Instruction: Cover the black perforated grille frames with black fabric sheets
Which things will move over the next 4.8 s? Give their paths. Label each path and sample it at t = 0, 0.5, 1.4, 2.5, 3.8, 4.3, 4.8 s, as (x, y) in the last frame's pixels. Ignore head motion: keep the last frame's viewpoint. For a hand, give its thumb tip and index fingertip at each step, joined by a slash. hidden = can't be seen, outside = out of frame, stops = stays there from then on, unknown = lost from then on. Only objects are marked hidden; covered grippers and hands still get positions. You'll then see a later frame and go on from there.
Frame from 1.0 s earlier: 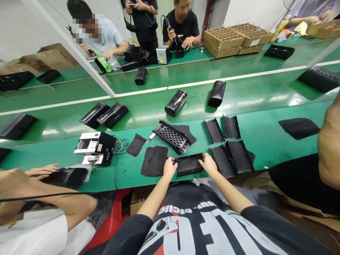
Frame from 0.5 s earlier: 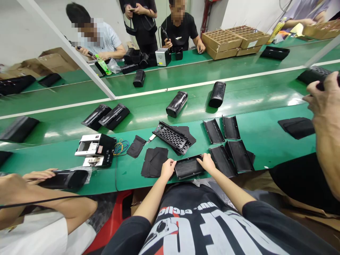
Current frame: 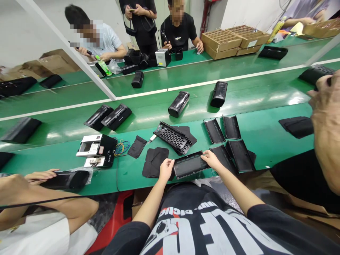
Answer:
fabric-lined black grille frame: (190, 165) (189, 162) (231, 132) hidden hidden hidden hidden
black perforated grille frame: (173, 137) (173, 137) (173, 137) (173, 137) (172, 137) (181, 144) (192, 161)
right hand: (201, 156)/(203, 155) (202, 154)/(203, 153) (242, 140)/(243, 141) unknown

